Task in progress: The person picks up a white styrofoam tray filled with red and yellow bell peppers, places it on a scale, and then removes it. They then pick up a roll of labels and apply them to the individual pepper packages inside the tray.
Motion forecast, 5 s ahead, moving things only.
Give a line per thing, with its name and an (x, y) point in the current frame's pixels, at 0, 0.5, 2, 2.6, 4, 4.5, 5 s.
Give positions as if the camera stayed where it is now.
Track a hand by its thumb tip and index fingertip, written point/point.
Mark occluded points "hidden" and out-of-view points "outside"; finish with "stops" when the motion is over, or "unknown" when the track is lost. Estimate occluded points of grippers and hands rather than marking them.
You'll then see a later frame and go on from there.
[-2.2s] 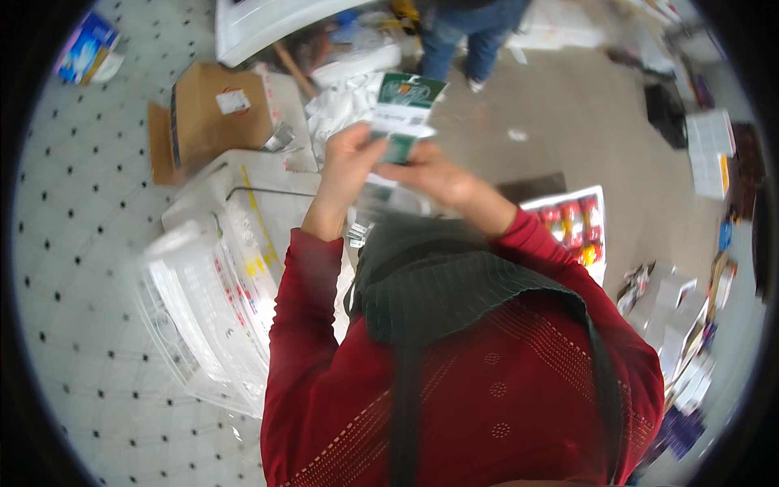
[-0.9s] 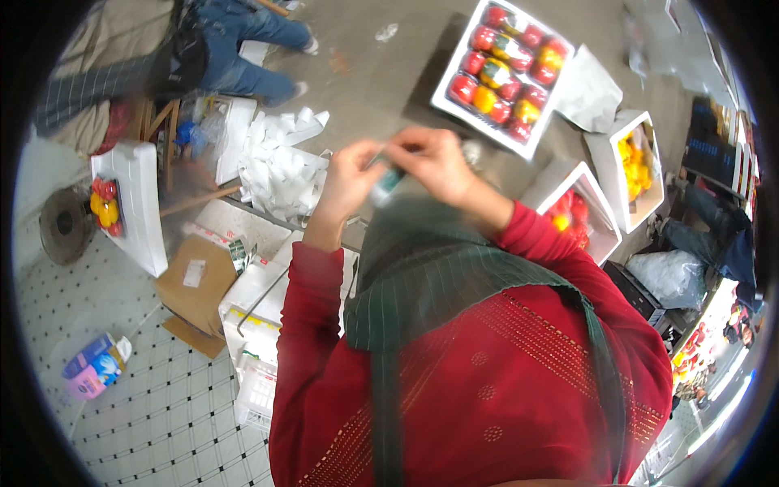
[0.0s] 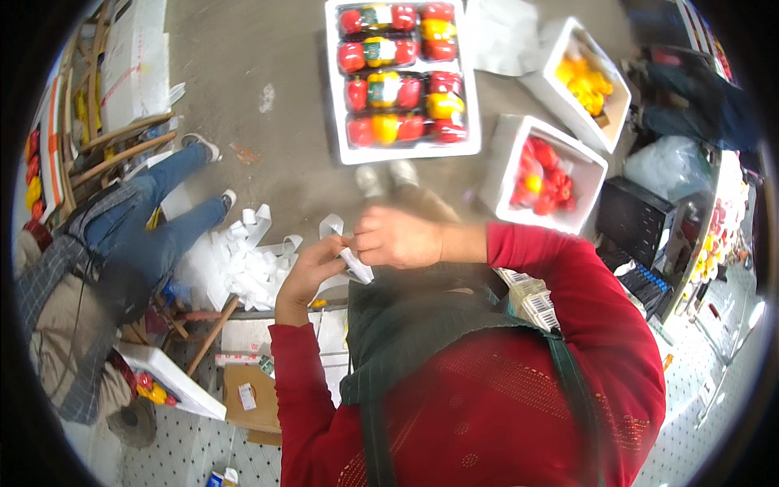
strip of labels on white backing: (351, 258) (359, 224) (420, 164) (384, 175) (384, 190) (386, 180) (383, 179)
green and white label: hidden (477, 4) (445, 12) hidden hidden hidden hidden
left hand: (341, 264)/(349, 252) (351, 232)/(353, 231) (410, 168)/(405, 156) (384, 178)/(377, 169) (368, 180)/(365, 175) (376, 183)/(376, 177) (382, 191)/(380, 177)
right hand: (381, 261)/(372, 256) (486, 68)/(485, 59) (439, 7)/(438, 9) (396, 178)/(399, 176) (423, 173)/(425, 167) (457, 99)/(457, 90) (457, 88)/(461, 79)

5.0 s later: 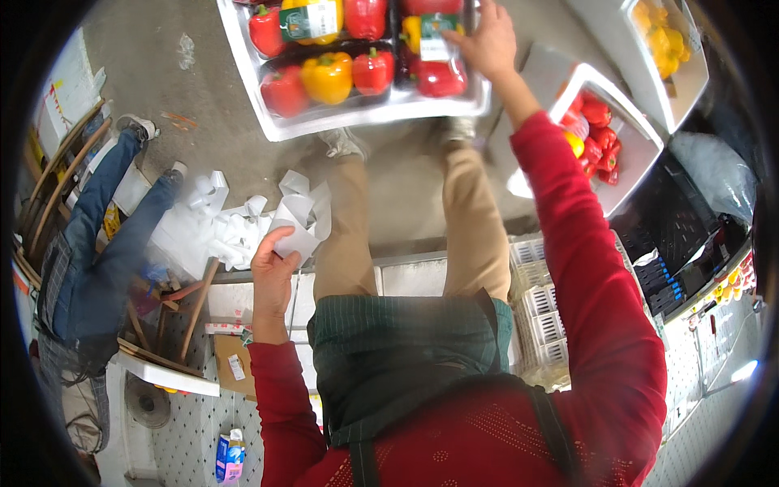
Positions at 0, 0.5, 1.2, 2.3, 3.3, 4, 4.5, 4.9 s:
strip of labels on white backing: (297, 234) (241, 267) (271, 463) (245, 462) (260, 420) (242, 411) stops
green and white label: (439, 38) (421, 46) outside hidden hidden hidden hidden hidden
green and white label: hidden hidden hidden (247, 448) (233, 439) (185, 386) stops
left hand: (297, 257)/(290, 234) (243, 291)/(230, 273) (274, 465)/(261, 461) (246, 457)/(241, 457) (260, 421)/(258, 418) (242, 412)/(240, 408) stops
right hand: (457, 21)/(467, 2) (429, 71)/(431, 73) (279, 465)/(276, 461) (240, 464)/(236, 465) (232, 448)/(230, 450) (184, 394)/(182, 391) (187, 396)/(182, 393) (207, 407)/(204, 403)

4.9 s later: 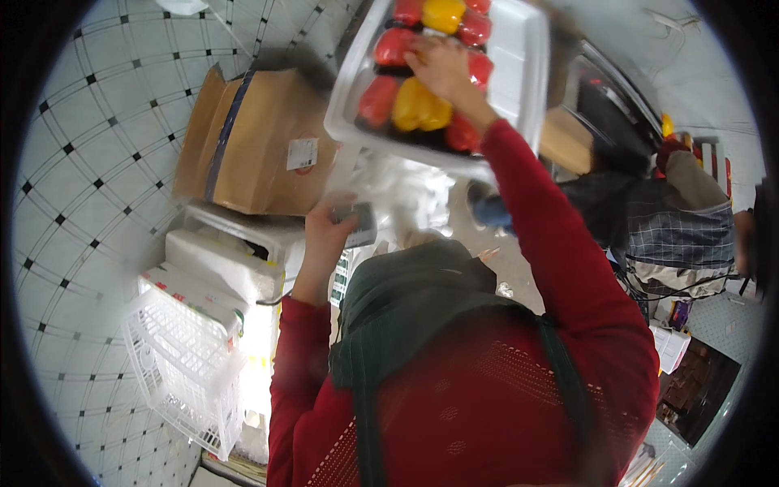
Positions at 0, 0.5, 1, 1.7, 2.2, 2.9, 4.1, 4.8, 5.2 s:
strip of labels on white backing: (354, 222) (348, 219) (348, 234) (324, 212) (342, 221) (358, 186) (379, 162) (379, 201) (380, 200)
green and white label: hidden (346, 213) (348, 225) (441, 103) (423, 91) (426, 91) (415, 89) stops
left hand: (354, 218)/(351, 195) (351, 218)/(342, 200) (355, 237)/(354, 223) (303, 214)/(294, 201) (328, 217)/(327, 206) (368, 136)/(360, 116) (363, 158)/(362, 137) (381, 210)/(380, 184) (384, 209)/(387, 202)
right hand: (407, 59)/(413, 54) (367, 228)/(373, 225) (364, 236)/(371, 230) (463, 114)/(468, 119) (440, 101)/(452, 102) (465, 103)/(470, 118) (417, 168)/(425, 136) (396, 208)/(402, 207) (399, 199)/(405, 193)

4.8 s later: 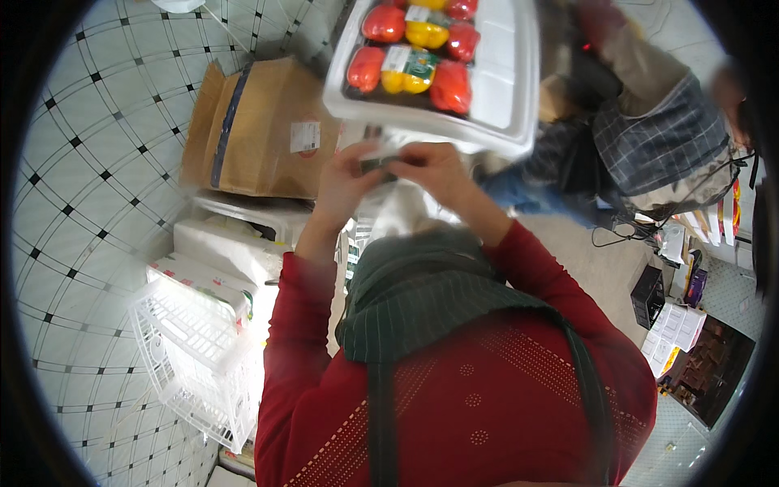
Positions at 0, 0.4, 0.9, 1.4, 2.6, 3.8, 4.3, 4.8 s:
strip of labels on white backing: (377, 164) (378, 164) (344, 138) (352, 141) (343, 145) (336, 165) (350, 164) (333, 136)
green and white label: (379, 162) (382, 161) (389, 110) outside outside hidden outside outside
green and white label: hidden hidden hidden hidden hidden (327, 153) (378, 47) outside
left hand: (379, 171)/(376, 148) (383, 174)/(386, 168) (326, 140)/(320, 126) (334, 140)/(335, 130) (343, 147)/(338, 135) (337, 166)/(330, 150) (355, 167)/(353, 157) (316, 136)/(309, 124)
right hand: (394, 169)/(401, 169) (396, 160)/(401, 154) (419, 73)/(426, 68) outside outside (352, 167)/(358, 165) (370, 156)/(366, 148) outside

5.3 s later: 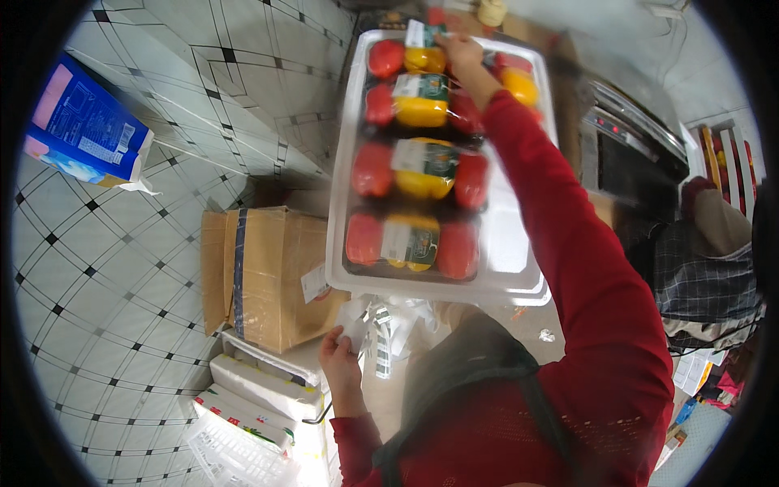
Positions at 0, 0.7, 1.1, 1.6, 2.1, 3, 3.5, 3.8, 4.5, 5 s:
strip of labels on white backing: (355, 321) (364, 333) (369, 334) (365, 339) (368, 358) (385, 373) (391, 386) (389, 390) (374, 338) (389, 311)
green and white label: hidden hidden hidden hidden hidden hidden (392, 383) (395, 385) (557, 157) (533, 78)
left hand: (346, 339)/(339, 328) (356, 345)/(349, 334) (366, 349)/(358, 338) (365, 353)/(358, 341) (368, 366)/(363, 351) (380, 366)/(377, 353) (394, 384)/(392, 372) (394, 387)/(397, 375) (366, 348)/(358, 327) (380, 324)/(375, 303)
right hand: (437, 36)/(443, 42) (437, 56)/(449, 50) (401, 60)/(403, 52) (383, 103)/(394, 86) (402, 143)/(398, 131) (410, 367)/(411, 351) (408, 390)/(409, 385) (409, 390)/(411, 385) (560, 145)/(565, 141) (531, 68)/(539, 65)

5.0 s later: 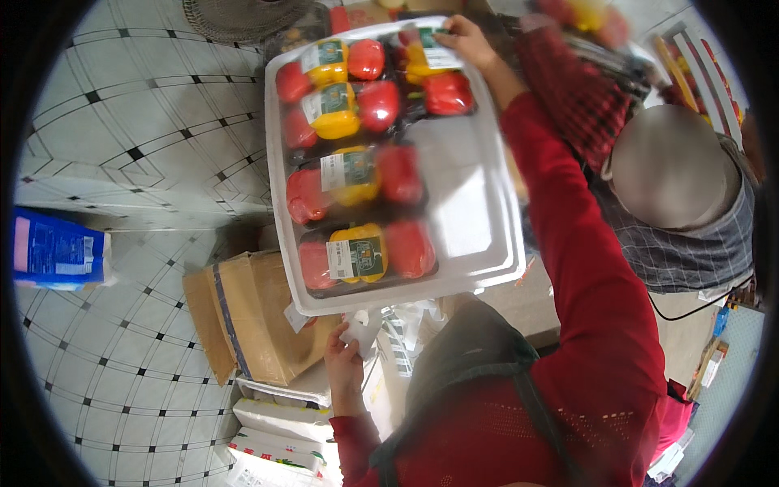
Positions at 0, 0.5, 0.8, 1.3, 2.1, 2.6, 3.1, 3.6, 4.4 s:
strip of labels on white backing: (362, 329) (367, 326) (373, 326) (376, 346) (400, 439) (395, 439) (380, 427) (384, 431) (393, 422)
left hand: (356, 343)/(346, 325) (362, 333)/(353, 314) (366, 338)/(360, 324) (378, 360)/(372, 349) (398, 443)/(394, 435) (393, 431)/(394, 426) (383, 436)/(383, 436) (381, 432)/(382, 427) (375, 423)/(383, 413)
right hand: (433, 38)/(442, 32) (425, 41)/(437, 34) (414, 36)/(426, 33) (426, 77)/(437, 36) (409, 442)/(406, 435) (398, 440)/(402, 429) (332, 378)/(315, 354) (314, 397)/(310, 374) (415, 454)/(412, 459)

